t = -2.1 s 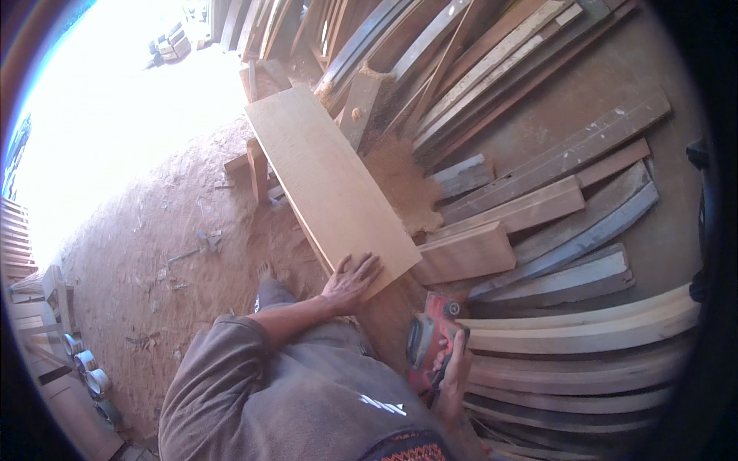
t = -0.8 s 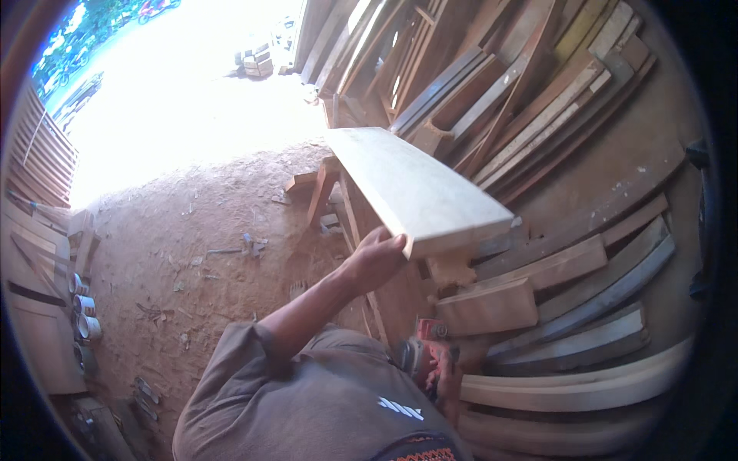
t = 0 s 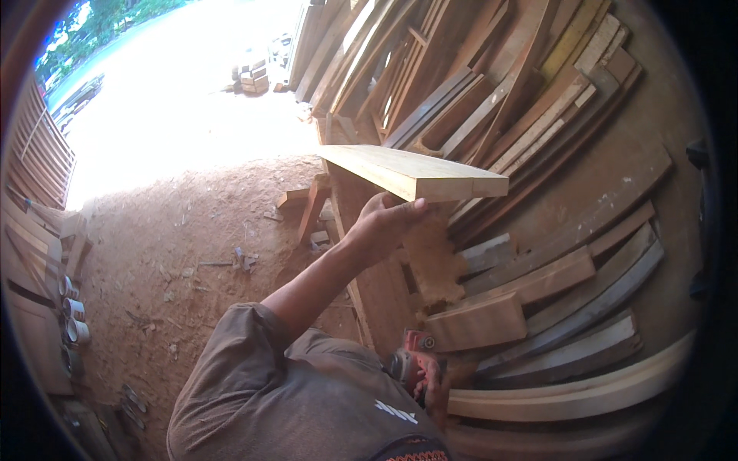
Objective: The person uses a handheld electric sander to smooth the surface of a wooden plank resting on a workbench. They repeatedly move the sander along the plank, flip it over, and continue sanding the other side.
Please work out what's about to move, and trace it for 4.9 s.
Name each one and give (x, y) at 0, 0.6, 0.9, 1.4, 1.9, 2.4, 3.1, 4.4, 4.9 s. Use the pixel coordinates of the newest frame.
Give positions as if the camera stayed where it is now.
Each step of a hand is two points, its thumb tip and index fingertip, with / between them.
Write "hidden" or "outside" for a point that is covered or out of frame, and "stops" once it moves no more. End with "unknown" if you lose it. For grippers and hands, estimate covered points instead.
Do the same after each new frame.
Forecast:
light wooden plank: (404, 169) (379, 232) (363, 225) stops
red electric sander: (415, 366) (414, 379) (419, 377) (364, 273) (384, 339) (341, 201) (369, 281) (404, 302) (349, 157)
left hand: (419, 199)/(430, 200) (366, 268)/(381, 280) (348, 295)/(329, 292) (239, 329)/(229, 335) (214, 348)/(204, 354) (244, 302)/(233, 302) (253, 340)/(248, 344) (329, 214)/(320, 201) (334, 227)/(324, 205)
right hand: (434, 362)/(422, 373) (431, 379)/(418, 388) (437, 387)/(422, 397) (383, 254)/(377, 278) (404, 345)/(405, 364) (350, 175)/(346, 196) (389, 282)/(390, 304) (420, 310)/(417, 329) (358, 136)/(351, 149)

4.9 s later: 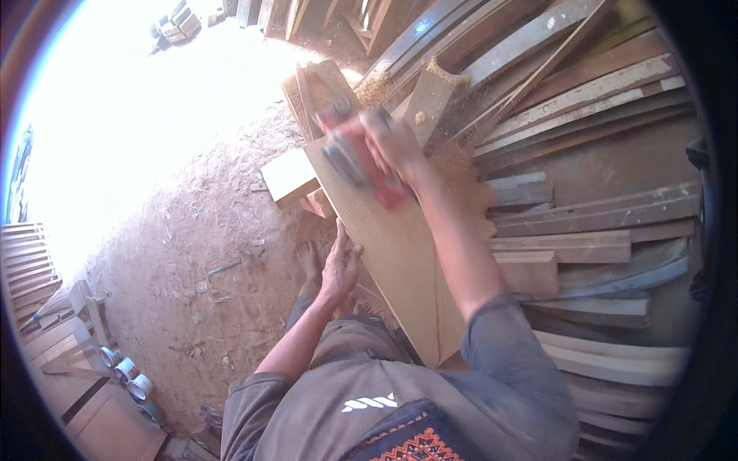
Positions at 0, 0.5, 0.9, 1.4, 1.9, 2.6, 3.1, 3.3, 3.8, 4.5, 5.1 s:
red electric sander: (360, 154) (431, 318) (452, 354) (360, 183) (436, 353) (370, 248) (383, 218) (452, 323) (448, 305) (379, 180) (456, 360)
left hand: (359, 248)/(336, 217) (306, 265)/(284, 245) (283, 337)/(266, 333) (253, 330)/(241, 328) (272, 333)/(259, 329) (272, 334)/(265, 334) (291, 246)/(279, 234) (346, 220)/(328, 202) (350, 228)/(328, 203) (358, 237)/(334, 210) (475, 334)/(461, 330)
right hand: (368, 116)/(358, 134) (454, 321)/(453, 335) (469, 363)/(466, 375) (368, 141)/(356, 167) (453, 362)/(453, 374) (392, 228)/(396, 254) (399, 191)/(396, 213) (476, 329)/(473, 345) (473, 310)/(468, 328) (394, 147)/(384, 170) (470, 360)/(460, 366)

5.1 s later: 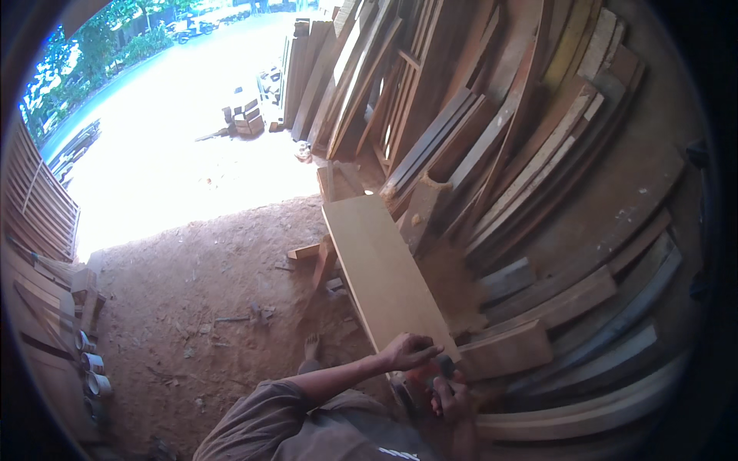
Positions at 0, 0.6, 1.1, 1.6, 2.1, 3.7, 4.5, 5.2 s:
light wooden plank: (387, 279) (387, 279) (387, 279) (387, 279) (387, 294) (370, 272) stops
red electric sander: (424, 383) (423, 388) (451, 426) (439, 440) (436, 426) (443, 435) (374, 316) (353, 279)
left hand: (440, 352)/(429, 356) (447, 341)/(426, 357) (406, 393)/(417, 366) (383, 390)/(379, 358) (380, 365)/(394, 365) (377, 357)/(357, 354) (263, 360)/(251, 357) (270, 345)/(258, 341)
right hand: (437, 379)/(430, 394) (435, 381)/(431, 390) (476, 420)/(459, 428) (464, 434)/(447, 444) (457, 424)/(442, 434) (468, 440)/(450, 449) (387, 297)/(390, 319) (363, 245)/(365, 271)

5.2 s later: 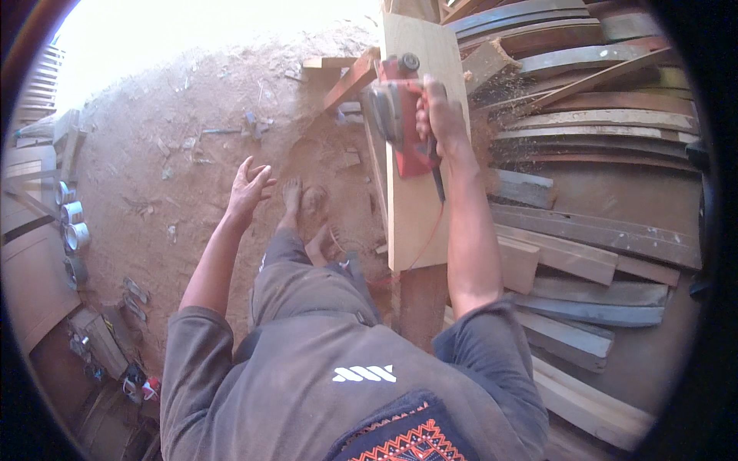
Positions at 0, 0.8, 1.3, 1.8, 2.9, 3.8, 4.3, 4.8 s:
red electric sander: (401, 113) (407, 171) (404, 15) (436, 274) (450, 119) (445, 76) (446, 95) (440, 285)
left hand: (262, 171)/(248, 162) (256, 211)/(252, 213) (246, 135)/(241, 139) (386, 96)/(372, 82) (377, 103)/(370, 82) (370, 110)/(362, 86) (376, 102)/(368, 83) (397, 163)/(392, 138)
right hand: (431, 76)/(421, 108) (435, 176)/(428, 204) outside/(410, 5) (456, 291)/(443, 309) (473, 115)/(463, 143) (460, 65)/(449, 80) (465, 77)/(445, 93) (456, 302)/(440, 314)

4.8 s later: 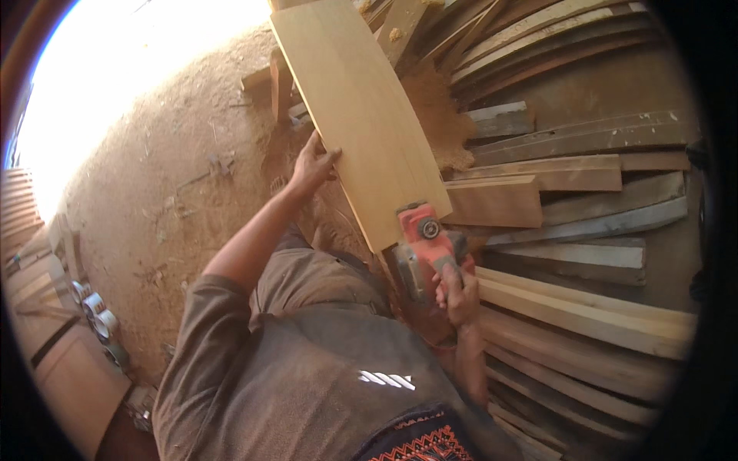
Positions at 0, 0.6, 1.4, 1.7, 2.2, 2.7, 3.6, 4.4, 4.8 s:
red electric sander: (427, 254) (387, 240) (301, 56) (289, 8) (423, 245) (377, 137) (368, 158) (392, 140) (379, 101)
left hand: (341, 148)/(330, 126) (302, 158)/(292, 155) (233, 242)/(234, 244) (203, 230)/(205, 232) (276, 137)/(275, 135) (324, 122)/(311, 112) (251, 178)/(242, 175) (315, 105)/(302, 96) (313, 111)/(302, 100)
right hand: (449, 266)/(438, 283) (412, 245)/(409, 268) (314, 23)/(313, 49) outside (449, 253)/(447, 278) (409, 132)/(410, 162) (391, 163)/(395, 194) (421, 139)/(421, 171) (408, 99)/(411, 126)

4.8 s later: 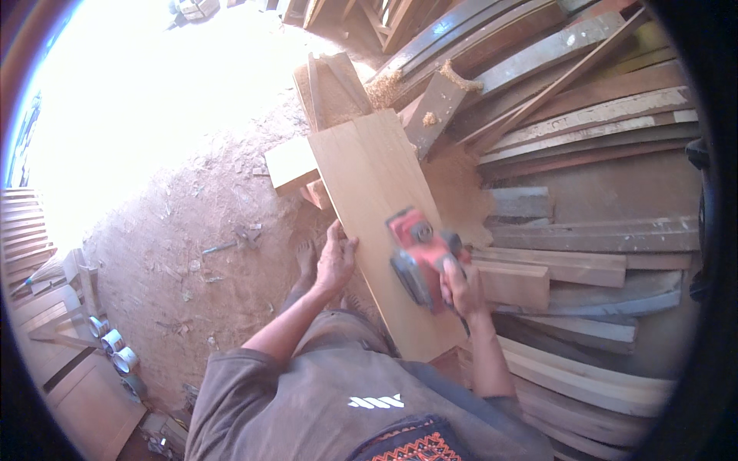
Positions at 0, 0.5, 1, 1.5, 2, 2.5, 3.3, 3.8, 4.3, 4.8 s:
light wooden plank: (378, 219) (378, 219) (378, 219) (378, 219) (413, 253) (474, 260) (476, 272) (461, 284) (402, 276) (402, 276)
red electric sander: (422, 258) (380, 145) (443, 334) (461, 370) (468, 378) (455, 370) (447, 364) (446, 378) (450, 389) (399, 313)
left hand: (353, 241)/(341, 222) (351, 237)/(337, 218) (386, 293)/(382, 292) (390, 315)/(386, 310) (408, 332)/(419, 319) (489, 409)/(511, 338) (504, 389)/(515, 340) (451, 362)/(478, 327) (376, 313)/(350, 298) (293, 343)/(282, 337)
right hand: (449, 262)/(448, 286) (391, 107)/(375, 126) (468, 333)/(455, 341) (485, 366)/(468, 370) (495, 375)/(477, 379) (477, 368)/(463, 369) (467, 365)/(453, 367) (464, 376)/(453, 375) (462, 398)/(450, 402) (417, 294)/(416, 311)

